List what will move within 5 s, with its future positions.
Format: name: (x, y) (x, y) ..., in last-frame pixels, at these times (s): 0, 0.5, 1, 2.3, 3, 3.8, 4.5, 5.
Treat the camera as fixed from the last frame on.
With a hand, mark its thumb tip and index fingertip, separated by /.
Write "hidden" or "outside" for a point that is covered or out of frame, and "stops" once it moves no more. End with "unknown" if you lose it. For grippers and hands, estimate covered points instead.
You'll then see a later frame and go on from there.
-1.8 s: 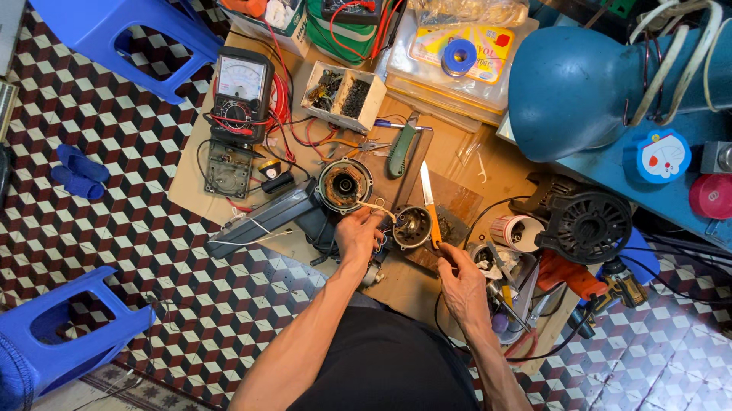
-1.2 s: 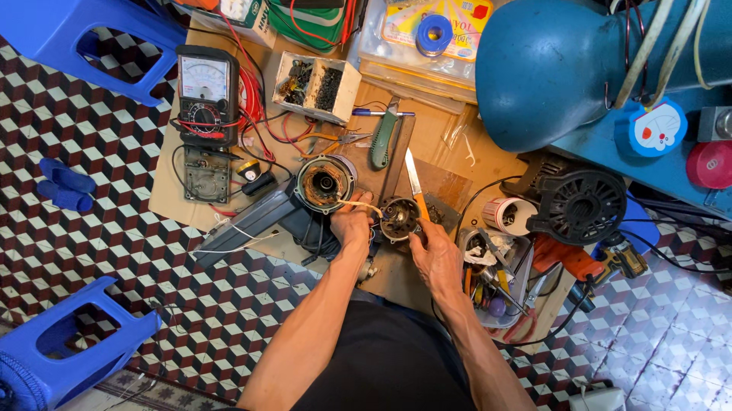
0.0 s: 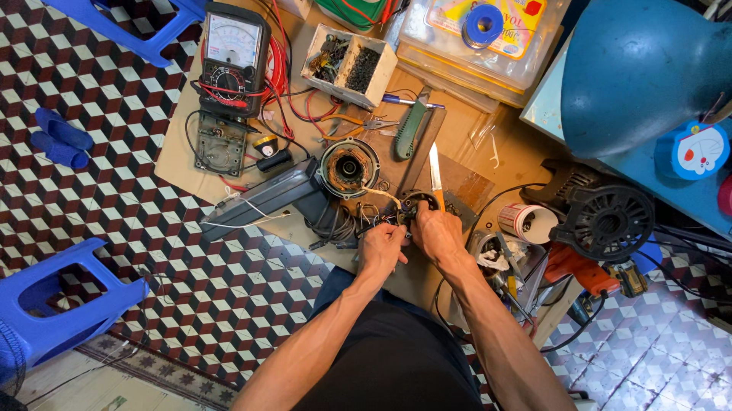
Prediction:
small metal bushing: hidden hidden hidden hidden (478, 191) (497, 154) (497, 153) (502, 156)
dark brown flat washer: hidden hidden hidden hidden (477, 185) (495, 152) (495, 153) hidden
left hand: (404, 228)/(402, 235) (402, 225)/(401, 233) (399, 229)/(400, 234) (403, 227)/(401, 235) (468, 189)/(479, 163) (485, 153)/(487, 150) (489, 150)/(488, 144) (496, 154)/(497, 127)
right hand: (415, 221)/(425, 215) (415, 221)/(426, 215) (406, 216)/(416, 210) (415, 214)/(420, 199) (488, 201)/(468, 178) (511, 164)/(495, 157) (506, 168)/(511, 159) (510, 167)/(514, 152)

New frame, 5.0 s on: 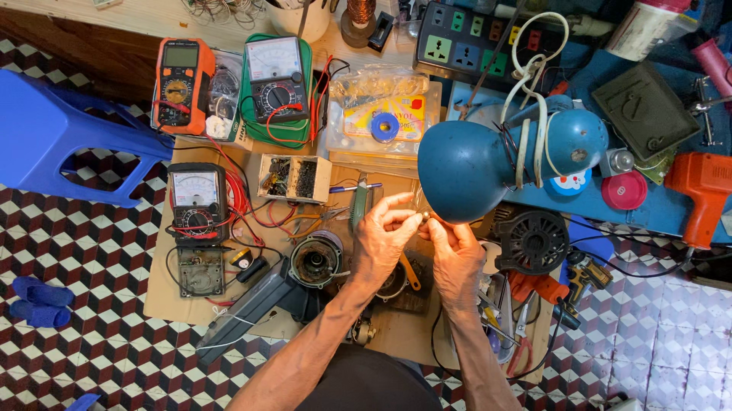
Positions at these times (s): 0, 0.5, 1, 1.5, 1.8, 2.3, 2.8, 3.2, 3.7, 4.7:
small metal bushing: (424, 216) (429, 215) (431, 216) (437, 216) (438, 215) (437, 215) (436, 221) (439, 222) (471, 251) (430, 275)
dark brown flat washer: hidden hidden hidden (404, 205) (398, 208) (399, 212) (405, 216) (408, 219) (408, 239) (360, 218)
left hand: (418, 217)/(412, 196) (421, 220)/(413, 196) (423, 223)/(416, 198) (400, 211)/(392, 188) (392, 214)/(384, 194) (393, 215)/(390, 198) (397, 217)/(397, 203) (398, 222)/(398, 209) (408, 234)/(408, 229) (352, 219)/(353, 215)
right hand: (433, 223)/(433, 210) (434, 221)/(433, 209) (436, 221)/(435, 206) (453, 220)/(445, 209) (447, 220)/(442, 213) (446, 221)/(442, 215) (445, 224)/(444, 215) (448, 228)/(444, 218) (479, 256)/(476, 245) (439, 279)/(435, 269)

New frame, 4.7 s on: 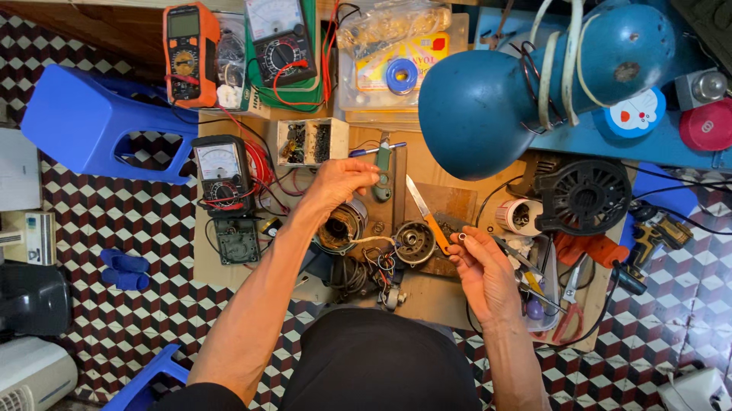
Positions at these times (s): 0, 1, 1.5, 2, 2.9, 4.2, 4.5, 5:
small metal bushing: (461, 236) (456, 254) (448, 265) (434, 271) (420, 260) (420, 263) (419, 263) (439, 267)
dark brown flat washer: (382, 178) (388, 209) (390, 223) stops
left hand: (373, 179)/(375, 175) (403, 232)/(405, 227) (398, 246)/(401, 245) (395, 247)/(394, 245) (392, 253)/(399, 248) (393, 251)/(400, 244) (392, 252)/(399, 243) (421, 257)/(427, 244)
right hand: (471, 241)/(467, 230) (462, 256)/(459, 247) (453, 271)/(450, 262) (443, 274)/(439, 264) (422, 271)/(419, 259) (421, 272)/(420, 262) (419, 272)/(419, 262) (446, 276)/(443, 264)

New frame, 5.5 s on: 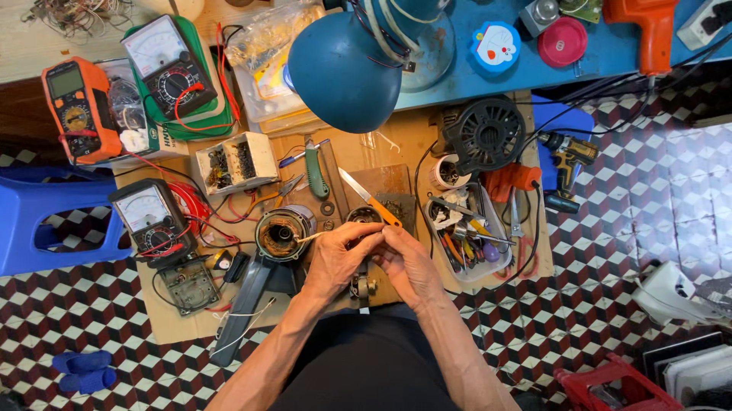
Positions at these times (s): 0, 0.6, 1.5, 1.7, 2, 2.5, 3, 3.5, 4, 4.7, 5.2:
small metal bushing: (386, 227) (382, 210) (398, 224) (421, 217) (436, 204) hidden hidden hidden hidden hidden hidden
crumpled white rag: (451, 205) (451, 205) (455, 193) (466, 200) (458, 234) (466, 240) (442, 231) (428, 218) (428, 219) (430, 208) (451, 205)
left hand: (375, 238)/(377, 227) (368, 210)/(377, 210) (388, 231)/(394, 213) (408, 225)/(411, 207) (435, 224)/(425, 199) (457, 236)/(441, 200) (426, 230)/(427, 212) (418, 210)/(422, 192) (409, 211)/(417, 206) (416, 201)/(424, 198) (432, 197)/(443, 191)
right hand: (392, 232)/(382, 227) (438, 212)/(441, 211) (458, 173)/(459, 171) (481, 180)/(479, 179) (461, 220)/(456, 216) (456, 218)/(448, 213) (456, 199)/(451, 200) (438, 210)/(422, 199) (434, 219)/(432, 205) (438, 211)/(435, 197) (454, 198)/(448, 185)

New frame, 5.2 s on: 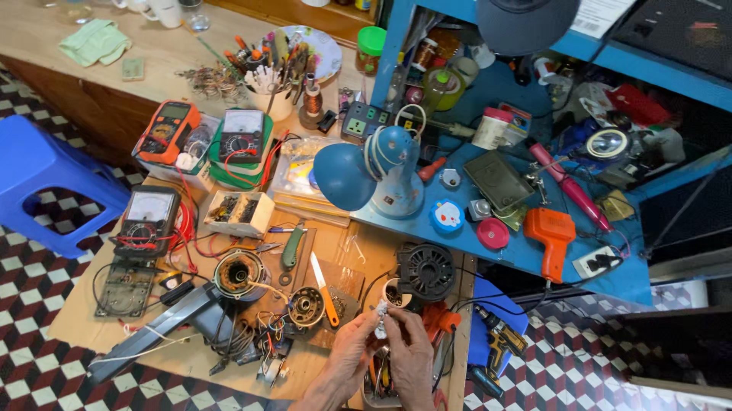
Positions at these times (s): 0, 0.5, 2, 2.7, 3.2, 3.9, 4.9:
small metal bushing: hidden hidden hidden hidden hidden (100, 257) (311, 247)
crumpled white rag: (381, 319) (375, 318) (388, 301) (400, 318) (409, 330) stops
black and gold headlamp: (174, 288) (174, 288) (174, 288) (174, 288) (174, 288) (187, 275) (315, 291)
left hand: (373, 315)/(384, 316) (376, 313)/(381, 323) (376, 294)/(375, 299) (366, 343)/(355, 305) (166, 312)/(175, 307) (83, 266)/(100, 253) (303, 248)/(302, 248)
right hand: (388, 320)/(388, 310) (385, 335)/(393, 318) (412, 294)/(403, 298) (396, 308)/(397, 316) (191, 293)/(187, 319) (172, 280)/(190, 268) (324, 275)/(312, 273)

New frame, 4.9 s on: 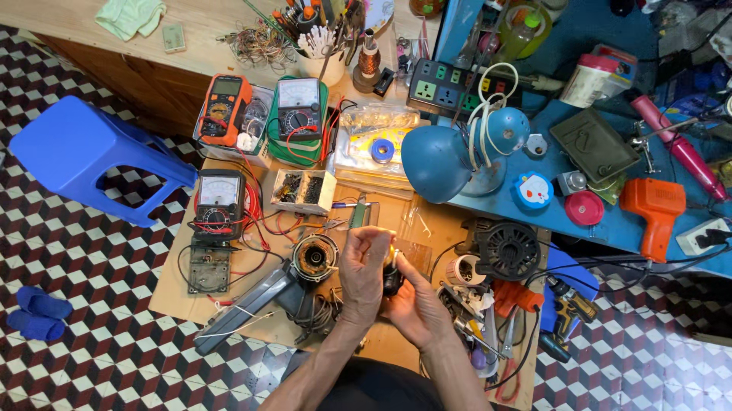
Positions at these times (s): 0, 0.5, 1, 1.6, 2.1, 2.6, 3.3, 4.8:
black and gold headlamp: (392, 274) (428, 262) (437, 254) (427, 253) (421, 252) (419, 251) (419, 253) (421, 257)
left hand: (385, 237)/(381, 235) (403, 242)/(401, 223) (405, 245)/(403, 229) (403, 243)/(401, 228) (402, 244)/(400, 227) (402, 242)/(399, 226) (406, 243)/(399, 231) (397, 250)/(397, 234)
right hand: (403, 260)/(387, 255) (445, 256)/(442, 248) (456, 246)/(448, 244) (449, 243)/(442, 241) (441, 241)/(435, 239) (440, 241)/(431, 239) (437, 242)/(430, 240) (441, 249)/(435, 244)

